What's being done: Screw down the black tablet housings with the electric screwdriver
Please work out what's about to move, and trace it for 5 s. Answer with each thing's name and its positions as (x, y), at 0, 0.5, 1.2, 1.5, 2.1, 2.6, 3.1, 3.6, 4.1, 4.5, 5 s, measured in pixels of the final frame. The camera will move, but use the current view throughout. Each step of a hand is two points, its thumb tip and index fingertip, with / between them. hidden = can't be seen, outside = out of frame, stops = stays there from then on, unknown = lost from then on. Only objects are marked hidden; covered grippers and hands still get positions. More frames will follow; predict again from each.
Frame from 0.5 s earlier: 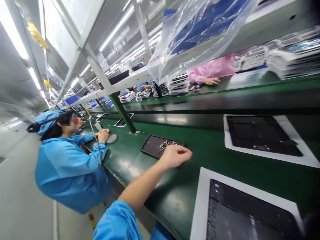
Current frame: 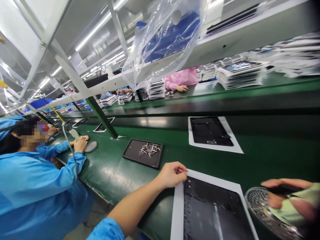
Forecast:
pale green electric screwdriver: hidden hidden outside outside (308, 193) (301, 192) outside (201, 162) (198, 162) (310, 185) (319, 185)
black tablet housing on white sheet: (215, 213) (215, 213) (215, 213) (215, 213) (215, 213) (215, 213) (215, 213) (215, 213) (215, 213) (218, 225) (214, 188)
left hand: (188, 177)/(188, 174) (183, 173)/(186, 174) (186, 184)/(187, 185) (197, 199)/(190, 181) (187, 173)/(188, 176) (187, 173)/(188, 177) (183, 166)/(187, 168) (183, 167)/(188, 170) (183, 167)/(188, 169) (197, 174)/(197, 168) (210, 157)/(207, 159)

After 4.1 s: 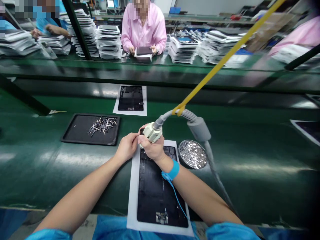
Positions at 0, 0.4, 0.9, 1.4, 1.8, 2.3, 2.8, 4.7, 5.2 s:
pale green electric screwdriver: (151, 132) (220, 137) (215, 133) (213, 132) (218, 135) (183, 162) (178, 165) (200, 144) (200, 143)
black tablet housing on white sheet: (160, 185) (161, 184) (158, 152) (160, 149) (160, 148) (157, 149) (156, 148) (176, 84) (176, 84)
black tablet housing on white sheet: (130, 98) (130, 98) (130, 98) (130, 98) (130, 98) (130, 98) (130, 98) hidden (95, 95)
left hand: (137, 138)/(141, 139) (147, 141)/(147, 136) (157, 124)/(154, 126) stops
right hand: (136, 137)/(140, 132) (199, 135)/(206, 126) (199, 131)/(204, 126) (197, 131)/(201, 126) (203, 132)/(208, 126) (169, 166)/(166, 154) (162, 170)/(163, 157) (186, 142)/(185, 139) (187, 141)/(186, 139)

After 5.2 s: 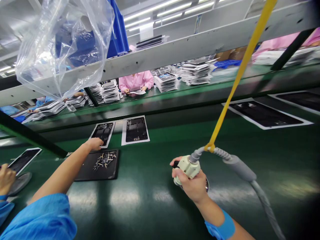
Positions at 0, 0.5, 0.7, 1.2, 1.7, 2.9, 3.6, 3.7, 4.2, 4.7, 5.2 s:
pale green electric screwdriver: (187, 167) (185, 167) (187, 166) (195, 156) (193, 157) (194, 159) (193, 159) (193, 159) (192, 158) (195, 159) (196, 161)
black tablet housing on white sheet: (102, 134) (101, 131) (107, 131) (154, 188) (159, 220) (162, 226) stops
left hand: (102, 151)/(101, 149) (100, 142)/(100, 144) (111, 132)/(110, 134) (167, 232)/(168, 232) outside (96, 162)/(97, 163) (97, 166)/(96, 167) (94, 165)/(93, 166) (130, 174)/(133, 174) (141, 185)/(140, 181) (138, 168)/(139, 171)
right hand: (174, 167)/(175, 164) (173, 166)/(174, 163) (174, 165)/(175, 161) (183, 155)/(185, 152) (180, 156)/(182, 154) (181, 158)/(182, 155) (180, 159)/(180, 156) (180, 158)/(181, 155) (180, 158)/(181, 155) (181, 159)/(182, 156) (182, 161)/(185, 157)

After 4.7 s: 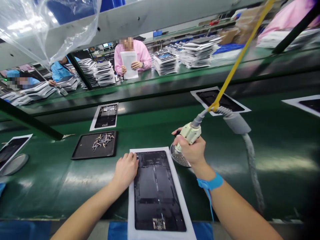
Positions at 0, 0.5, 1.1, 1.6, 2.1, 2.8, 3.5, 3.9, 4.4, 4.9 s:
pale green electric screwdriver: (189, 134) (190, 136) (190, 137) (192, 136) (141, 139) (138, 141) (195, 132) (192, 131) (191, 132) (166, 155)
black tablet housing on white sheet: (157, 190) (157, 190) (157, 190) (157, 190) (157, 190) (157, 190) (156, 189) (153, 153) stops
left hand: (137, 161)/(136, 158) (134, 147)/(136, 150) (135, 148)/(136, 151) (135, 148)/(137, 151) (136, 148)/(138, 151) (136, 148)/(136, 152) (149, 149)/(145, 152) (145, 128)/(144, 130) stops
right hand: (176, 135)/(177, 132) (177, 136)/(180, 133) (177, 137)/(179, 133) (179, 136)/(182, 133) (131, 142)/(133, 137) (127, 146)/(131, 137) (182, 132)/(186, 127) (178, 132)/(182, 129) (179, 132)/(183, 128) (157, 161)/(156, 150)

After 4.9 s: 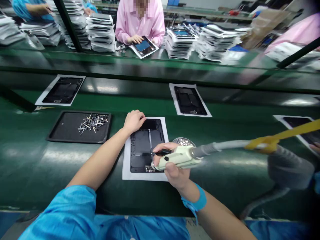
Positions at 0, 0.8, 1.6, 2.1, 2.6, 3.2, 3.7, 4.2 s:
pale green electric screwdriver: (178, 158) (180, 151) (210, 127) (206, 127) (206, 128) (223, 125) (213, 124) (211, 126)
black tablet housing on white sheet: (147, 145) (147, 145) (136, 122) (124, 95) (115, 94) stops
black tablet housing on white sheet: (190, 101) (190, 101) (190, 101) (190, 101) (181, 95) (170, 123) (150, 181) (153, 187)
left hand: (145, 118)/(144, 120) (144, 119)/(143, 116) (122, 115)/(122, 117) (147, 103)/(145, 102) (167, 112)/(166, 113) (146, 139)/(146, 141) (144, 220)/(141, 224) (79, 128)/(81, 131)
right hand: (166, 163)/(164, 148) (164, 162)/(168, 136) (191, 128)/(190, 129) (189, 129)/(188, 126) (192, 129)/(189, 129) (204, 125)/(202, 125) (196, 126)/(195, 126) (191, 127)/(191, 129)

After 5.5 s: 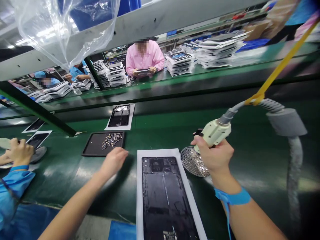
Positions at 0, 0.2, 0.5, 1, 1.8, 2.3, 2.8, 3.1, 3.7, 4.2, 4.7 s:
pale green electric screwdriver: (214, 133) (214, 133) (214, 132) (217, 134) (208, 141) (208, 142) (180, 143) (151, 146) (151, 149) (215, 138) (214, 144)
black tablet housing on white sheet: (166, 199) (166, 199) (166, 199) (166, 199) (166, 199) (166, 199) (166, 199) (166, 199) (166, 199) (165, 198) (158, 159)
left hand: (124, 154)/(127, 155) (140, 161)/(141, 165) (141, 162)/(142, 166) (147, 166)/(144, 157) (144, 157)/(143, 154) (144, 156)/(143, 155) (144, 149)/(145, 153) (145, 150)/(145, 154) (146, 150)/(144, 156) (156, 157)/(153, 151) (155, 133)/(153, 135)
right hand: (194, 136)/(196, 139) (194, 135)/(196, 139) (195, 136)/(196, 139) (194, 137)/(197, 133) (189, 140)/(193, 136) (189, 140)/(194, 136) (164, 142)/(168, 137) (138, 149)/(141, 142) (136, 152)/(140, 146) (195, 136)/(201, 130) (194, 141)/(201, 136)

